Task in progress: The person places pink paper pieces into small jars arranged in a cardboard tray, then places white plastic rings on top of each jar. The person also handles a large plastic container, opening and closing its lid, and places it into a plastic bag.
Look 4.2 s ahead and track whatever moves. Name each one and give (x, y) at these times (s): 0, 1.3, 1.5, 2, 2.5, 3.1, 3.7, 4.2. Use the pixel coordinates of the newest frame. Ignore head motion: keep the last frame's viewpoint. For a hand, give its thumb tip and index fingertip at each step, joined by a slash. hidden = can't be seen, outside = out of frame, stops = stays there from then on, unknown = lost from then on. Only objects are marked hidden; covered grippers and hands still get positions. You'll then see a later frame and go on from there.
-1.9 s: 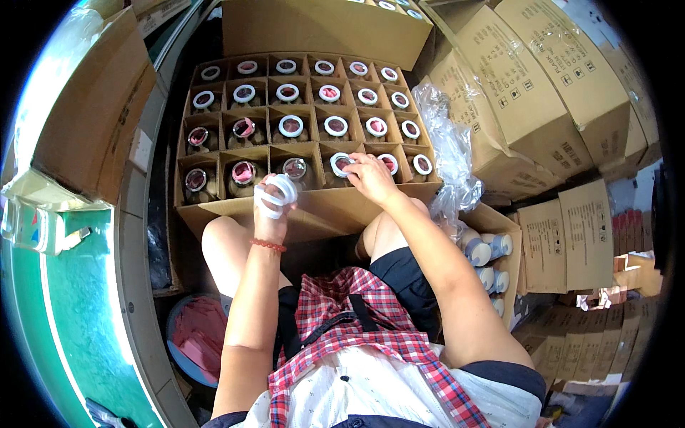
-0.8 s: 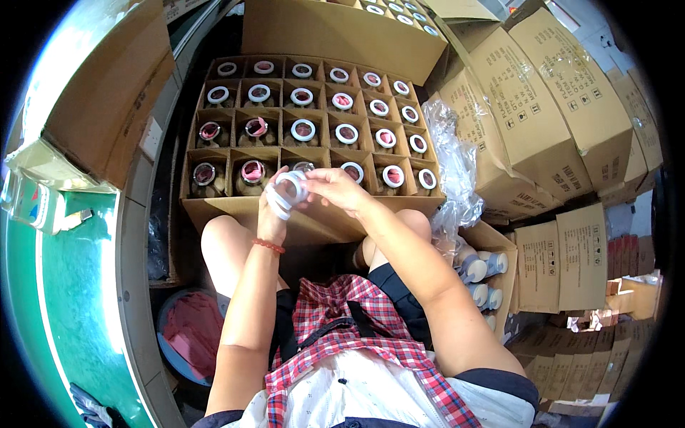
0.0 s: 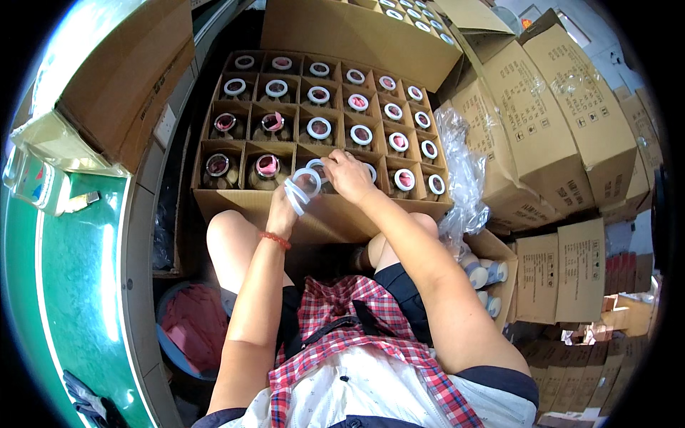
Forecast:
white plastic ring: hidden hidden hidden hidden hidden hidden (278, 140) (275, 126)
white plastic ring: hidden hidden hidden hidden hidden hidden (232, 154) (222, 142)
bunch of white plastic rings: (301, 189) (260, 194) (255, 196) (258, 193) (247, 185) (237, 179) hidden hidden
left hand: (301, 175)/(310, 176) (258, 175)/(259, 168) (247, 175)/(246, 168) (249, 172)/(253, 164) (243, 175)/(242, 168) (233, 165)/(228, 158) (242, 138)/(248, 133) (222, 132)/(232, 126)
right hand: (325, 172)/(324, 162) (288, 178)/(277, 171) (285, 167)/(281, 163) (283, 180)/(273, 177) (284, 181)/(276, 179) (282, 183)/(271, 177) (290, 135)/(287, 126) (284, 133)/(281, 124)

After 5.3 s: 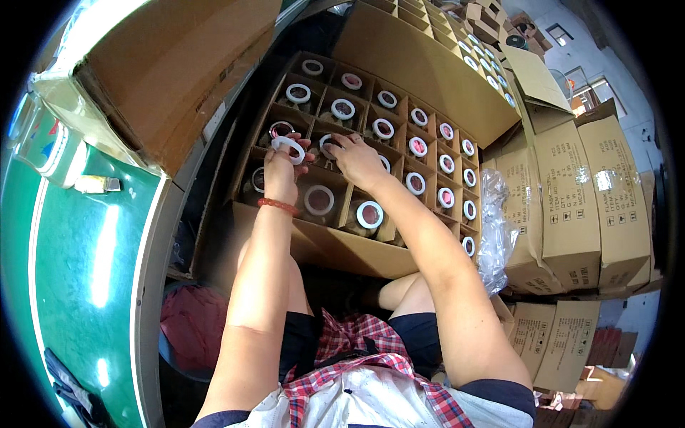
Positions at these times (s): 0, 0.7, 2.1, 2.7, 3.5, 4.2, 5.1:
white plastic ring: (287, 150) (278, 149) (277, 128) (276, 130) (273, 131) hidden hidden
right hand: (341, 159)/(331, 149) (335, 157)/(323, 142) (296, 138)/(291, 134) (288, 145)/(270, 129) (281, 143)/(267, 127) (275, 137)/(270, 121) (275, 141)/(267, 127)

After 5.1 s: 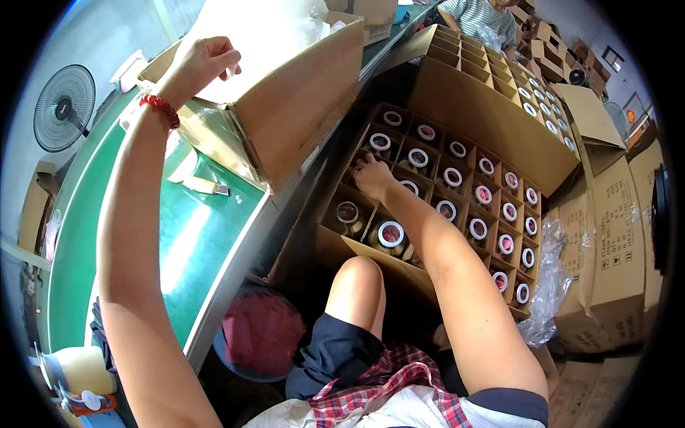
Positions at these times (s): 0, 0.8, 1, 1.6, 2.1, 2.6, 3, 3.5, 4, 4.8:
white plastic ring: (230, 68) (344, 198) (344, 209) (347, 212) stops
cream plastic flask body: hidden hidden hidden hidden hidden hidden hidden outside outside (442, 367)
gray round screw lid: hidden hidden hidden hidden hidden hidden hidden hidden outside (474, 334)
left hand: (234, 55)/(228, 64) (334, 213)/(337, 215) (330, 212)/(332, 205) (349, 218)/(350, 215) (353, 179)/(352, 176) (339, 168)/(335, 165) (337, 162)/(330, 157) (359, 169)/(353, 157) (453, 389)/(481, 361) (457, 292)/(472, 308)
right hand: (358, 182)/(352, 169) (349, 215)/(343, 206) (351, 219)/(347, 214) (376, 201)/(372, 197) (425, 264)/(423, 260) (503, 367)/(503, 362) (480, 411)/(482, 407) outside outside (469, 358)/(474, 342)

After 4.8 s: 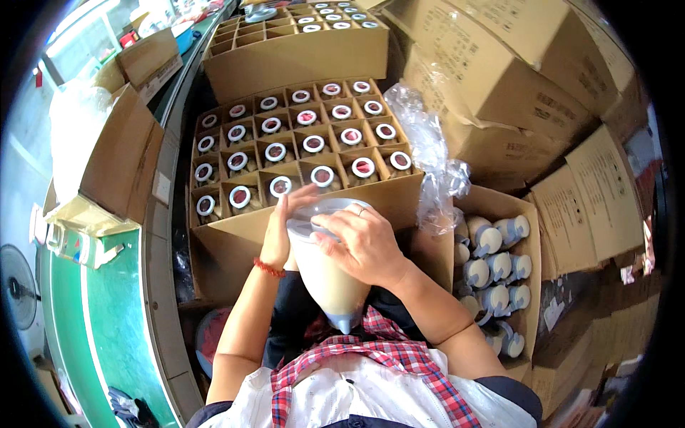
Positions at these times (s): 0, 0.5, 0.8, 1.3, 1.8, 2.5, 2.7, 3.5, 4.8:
cream plastic flask body: (333, 267) (348, 260) (336, 256) (339, 257) (336, 252) stops
gray round screw lid: (327, 218) (344, 206) (328, 198) (331, 201) (328, 202) (291, 145) (295, 146) (316, 151) (232, 148)
left hand: (283, 196)/(319, 202) (352, 244)/(354, 193) (294, 189)/(310, 171) (286, 185)/(310, 169) (291, 184)/(319, 180) (273, 148)/(272, 143) (282, 150)/(277, 146) (305, 159)/(296, 153) (243, 163)/(255, 160)
right hand: (325, 239)/(324, 223) (349, 161)/(328, 181) (363, 195)/(328, 172) (364, 189)/(329, 172) (374, 177)/(333, 182) (311, 165)/(298, 130) (307, 167)/(309, 117) (322, 160)/(345, 115) (399, 176)/(402, 169)

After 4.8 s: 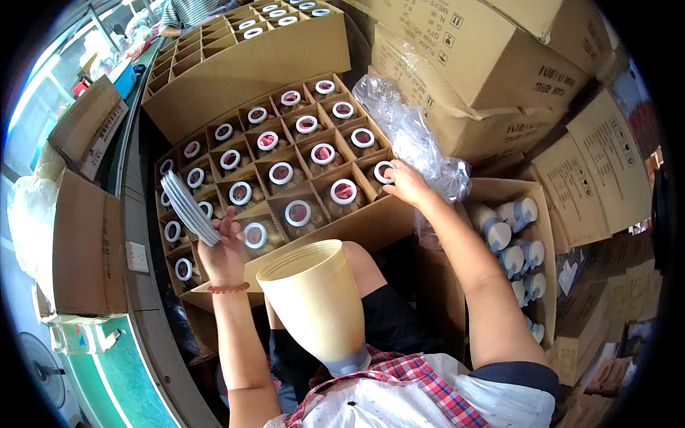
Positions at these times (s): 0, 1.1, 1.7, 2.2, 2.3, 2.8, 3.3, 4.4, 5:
cream plastic flask body: (317, 305) (317, 305) (317, 305) (317, 305) (317, 305) (317, 305) (327, 314) (322, 320) (322, 325)
gray round screw lid: (189, 209) (206, 212) (191, 222) (206, 237) (215, 229) (275, 216) (301, 258) (298, 268) (296, 274)
silvered glass flask liner: (383, 175) (269, 202) (294, 238) (303, 274) (302, 276) (300, 266) hidden hidden hidden
left hand: (206, 222)/(217, 216) (232, 197)/(259, 179) (215, 231)/(236, 214) (209, 267)/(207, 249) (213, 265)/(209, 247) (253, 250)/(247, 222) (257, 271)/(278, 268) (258, 276)/(282, 279) (249, 286)/(276, 290)
right hand: (387, 186)/(389, 177) (283, 163)/(281, 134) (307, 238)/(291, 211) (322, 284)/(309, 260) (318, 290)/(313, 261) (309, 182)/(290, 184) (351, 250)/(339, 253) (326, 245)/(316, 245) (319, 257)/(318, 244)

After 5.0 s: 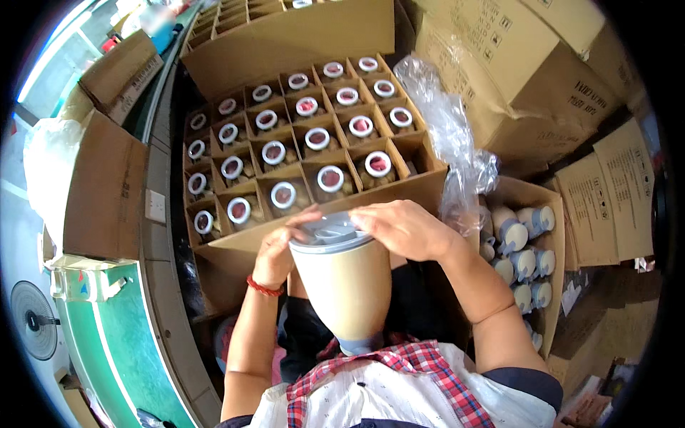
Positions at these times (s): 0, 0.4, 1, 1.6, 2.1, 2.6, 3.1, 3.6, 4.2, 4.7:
cream plastic flask body: (346, 289) (350, 284) (357, 284) (350, 290) (359, 287) (373, 280) (372, 277) (362, 301) (385, 307) (355, 286)
gray round screw lid: (332, 231) (346, 232) (352, 236) (341, 242) (356, 236) (366, 223) (371, 223) (359, 253) (414, 269) (363, 229)
left hand: (283, 235)/(308, 244) (322, 248)/(334, 246) (322, 250)/(331, 250) (304, 257)/(322, 255) (325, 255)/(337, 254) (380, 250)/(381, 240) (354, 237)/(354, 231) (299, 238)/(314, 240) (344, 308)/(334, 295) (296, 267)/(299, 256)
right hand: (359, 216)/(355, 207) (353, 201)/(335, 215) (363, 203)/(342, 219) (367, 221)/(347, 219) (364, 205)/(344, 214) (344, 190)/(316, 214) (353, 181)/(328, 205) (381, 251)/(357, 239) (412, 268)/(425, 268) (446, 127)/(446, 128)

